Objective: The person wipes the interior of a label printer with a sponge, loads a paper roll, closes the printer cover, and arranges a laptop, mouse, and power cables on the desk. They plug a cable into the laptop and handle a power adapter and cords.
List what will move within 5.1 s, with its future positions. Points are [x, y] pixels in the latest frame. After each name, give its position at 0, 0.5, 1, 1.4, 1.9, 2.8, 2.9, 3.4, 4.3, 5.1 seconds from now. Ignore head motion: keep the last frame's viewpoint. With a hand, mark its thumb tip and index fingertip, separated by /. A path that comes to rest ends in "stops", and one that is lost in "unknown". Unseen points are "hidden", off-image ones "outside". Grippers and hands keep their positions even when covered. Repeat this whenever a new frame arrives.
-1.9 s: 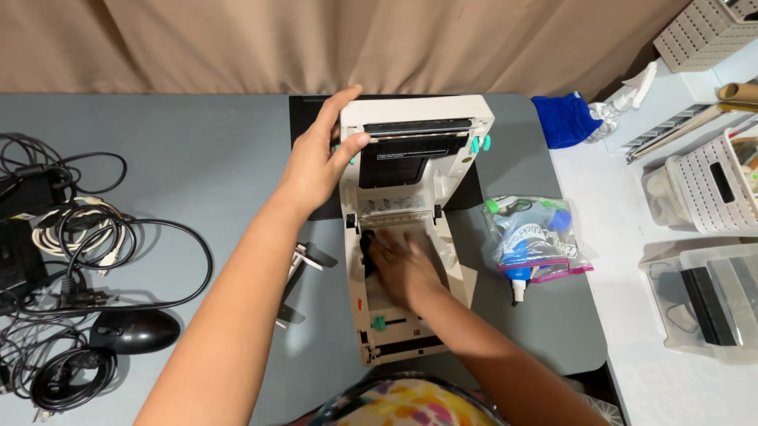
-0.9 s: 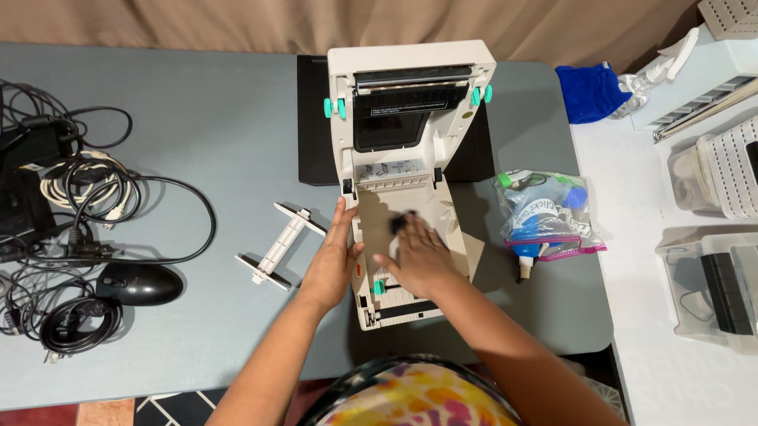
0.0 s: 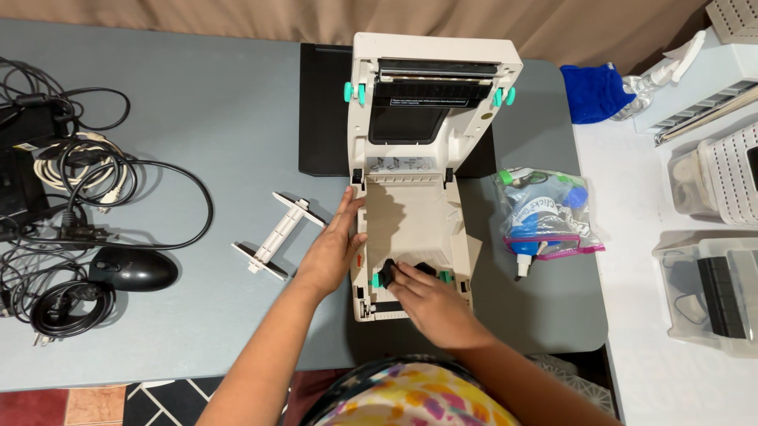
black cleaning cloth: [397, 272] [393, 286] [457, 257] [453, 238] [457, 207] [445, 277] [426, 272] [414, 306] [357, 203] [528, 243]
left hand: [365, 235]/[363, 200] [363, 234]/[363, 198] [366, 233]/[362, 197] [364, 233]/[360, 196] [364, 235]/[362, 201] [364, 233]/[360, 200] [364, 234]/[361, 199] [363, 236]/[360, 200] [357, 271]/[335, 205] [434, 270]/[446, 248]
right hand: [403, 301]/[393, 283] [400, 307]/[390, 296] [461, 267]/[458, 253] [460, 241]/[459, 233] [458, 197]/[455, 188] [431, 302]/[418, 295] [398, 305]/[385, 300] [434, 330]/[418, 322] [358, 241]/[353, 230] [549, 252]/[557, 242]

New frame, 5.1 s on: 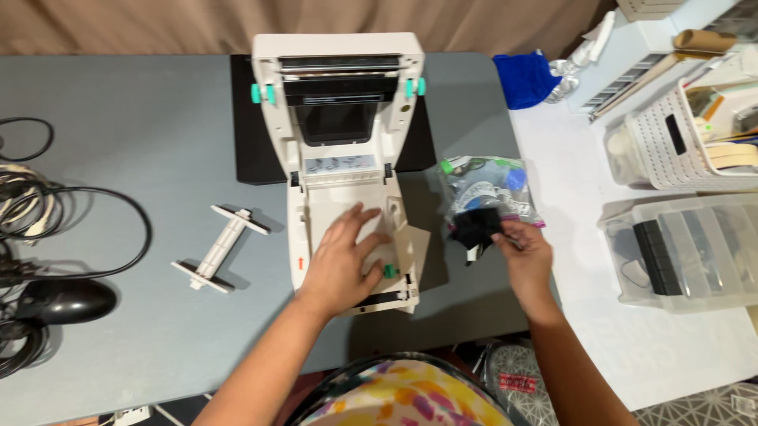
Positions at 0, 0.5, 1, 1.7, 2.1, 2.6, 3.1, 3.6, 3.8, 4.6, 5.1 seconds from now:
white plastic roll spindle: [220, 248] [220, 248] [220, 248] [238, 261] [264, 222] [359, 217] [356, 220] stops
white label paper sheet: [418, 251] [418, 251] [418, 251] [418, 251] [418, 251] [418, 251] [418, 251] [418, 251] [418, 251] [461, 237] [367, 288]
left hand: [377, 264]/[386, 241] [392, 271]/[401, 254] [259, 250]/[259, 232] [218, 285]/[197, 268] [214, 246]/[206, 219] [320, 238]/[311, 208] [318, 236]/[309, 210] [318, 238]/[312, 212] [317, 238]/[310, 207] [333, 318]/[323, 264] [312, 300]/[317, 271]
right hand: [495, 233]/[502, 222] [478, 248]/[478, 221] [456, 219]/[458, 217] [250, 220]/[248, 207] [322, 208]/[315, 189] [407, 216]/[407, 200] [398, 222]/[397, 207] [422, 225]/[421, 207] [420, 258]/[428, 222] [473, 232]/[496, 190] [375, 267]/[388, 226]

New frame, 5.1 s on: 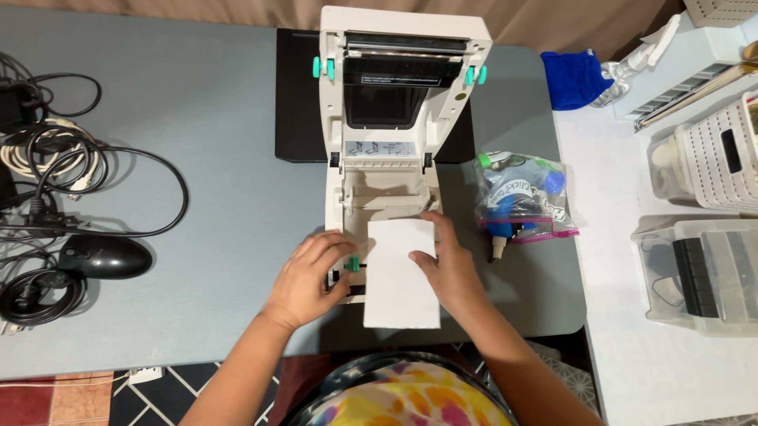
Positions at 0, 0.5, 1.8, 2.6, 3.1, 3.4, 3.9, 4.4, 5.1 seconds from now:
white label paper sheet: [400, 273] [386, 263] [402, 309] [402, 327] [403, 321] [403, 322] [399, 328] [403, 326] [408, 319]
left hand: [345, 278]/[353, 250] [382, 314]/[388, 256] [391, 368]/[410, 312] [361, 336]/[387, 311] [358, 323]/[385, 301] [359, 321]/[385, 293] [363, 337]/[384, 300] [403, 279]/[388, 257] [398, 261]/[391, 259]
right hand: [410, 253]/[427, 213] [392, 241]/[400, 234] [428, 308]/[431, 305] [425, 304]/[416, 302] [427, 300]/[416, 296] [424, 297]/[415, 293] [422, 303]/[416, 295] [422, 297]/[414, 290] [420, 296]/[417, 289]

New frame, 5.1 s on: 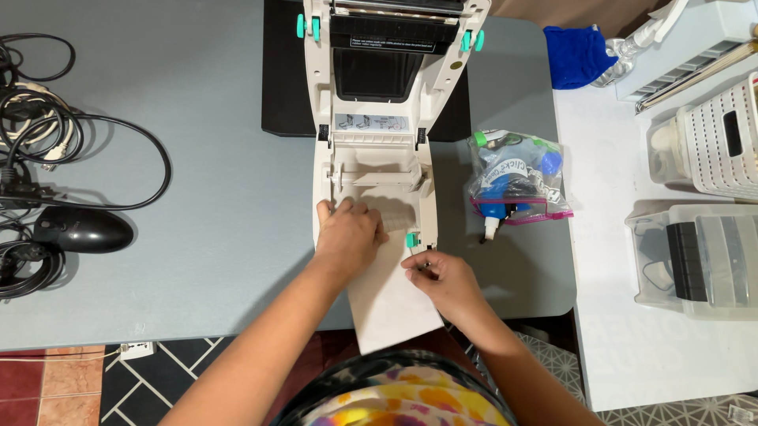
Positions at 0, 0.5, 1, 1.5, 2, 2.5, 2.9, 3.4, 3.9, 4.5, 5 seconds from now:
white label printer: [381, 125] [381, 125] [381, 125] [381, 125] [381, 125] [381, 125] [381, 125] [381, 125] [381, 125] [376, 132] [380, 151]
white label paper sheet: [388, 291] [380, 261] [373, 250] [374, 229] [374, 230] [374, 232] [375, 231] [373, 230] [374, 229] [368, 226] [368, 226]
left hand: [383, 235]/[375, 233] [384, 212]/[376, 206] [380, 252]/[380, 231] [349, 280]/[354, 273] [347, 285]/[355, 275] [359, 286]/[358, 275] [364, 288]/[364, 278] [369, 287]/[366, 278] [368, 287]/[369, 280] outside [309, 63]/[286, 89]
right hand: [404, 270]/[402, 264] [404, 275]/[408, 264] [387, 312]/[381, 279] [379, 284]/[386, 275] [390, 282]/[385, 275] [396, 284]/[389, 272] [395, 283]/[392, 273] [396, 288]/[395, 273] [399, 281]/[394, 271] [505, 8]/[471, 24] [489, 77]/[491, 105]

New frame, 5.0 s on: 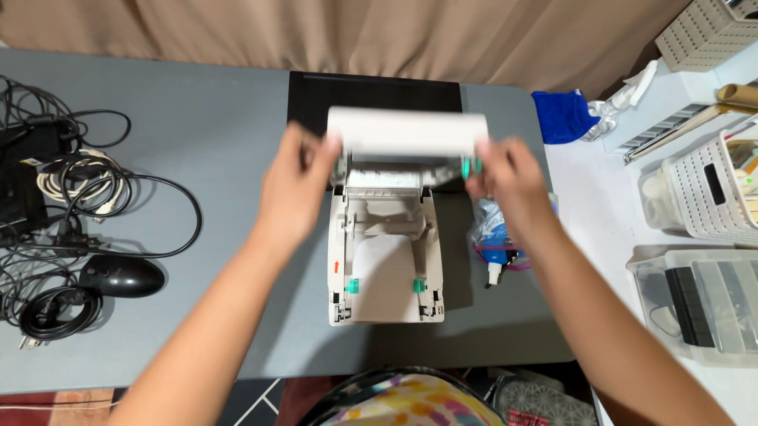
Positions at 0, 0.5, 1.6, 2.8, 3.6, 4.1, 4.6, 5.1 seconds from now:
white label printer: [394, 211] [393, 246] stops
white label paper sheet: [385, 278] hidden [404, 323] [403, 321] [409, 323] [386, 325] stops
left hand: [335, 144]/[313, 162] [345, 327]/[324, 286] [367, 338]/[380, 325] [374, 340]/[385, 328] [404, 335]/[398, 330] [354, 336]/[347, 320] [360, 335]/[356, 328] [363, 338]/[356, 318]
right hand: [486, 145]/[490, 166] [450, 321]/[468, 284] [456, 304]/[483, 267] stops

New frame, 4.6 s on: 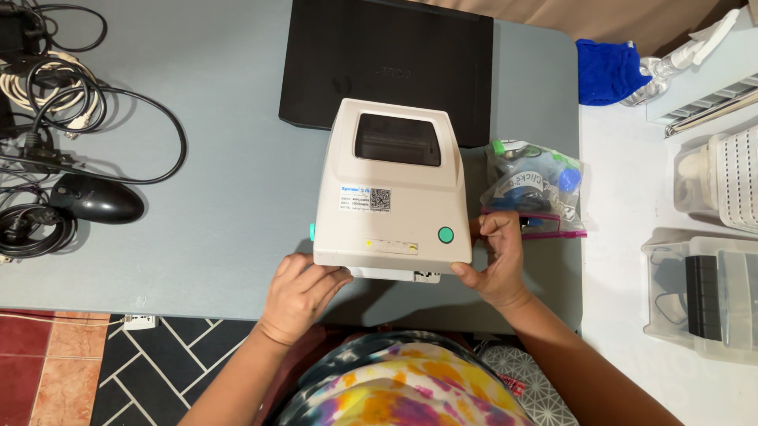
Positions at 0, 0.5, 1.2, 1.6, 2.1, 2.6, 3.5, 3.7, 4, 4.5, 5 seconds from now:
white label printer: [392, 191] [393, 188] [393, 189] [394, 188] [394, 189] [392, 188] [391, 198] [392, 201] [391, 203] [365, 213] [196, 144]
left hand: [347, 280]/[344, 273] [351, 284]/[345, 263] [337, 278]/[350, 270] [336, 279]/[348, 271] [344, 283]/[351, 275] [366, 310]/[377, 293] [336, 258]/[314, 239] [343, 250]/[319, 202] [350, 267]/[321, 196] [322, 274]/[296, 208] [155, 218]/[130, 159]
right hand: [453, 264]/[485, 229] [454, 262]/[485, 226] [453, 262]/[485, 227] [453, 262]/[485, 227] [453, 263]/[485, 228] [451, 264]/[483, 230] [436, 290]/[456, 256] [455, 272]/[461, 219] [436, 284]/[454, 202] [413, 279]/[430, 198] [261, 214]/[279, 120]

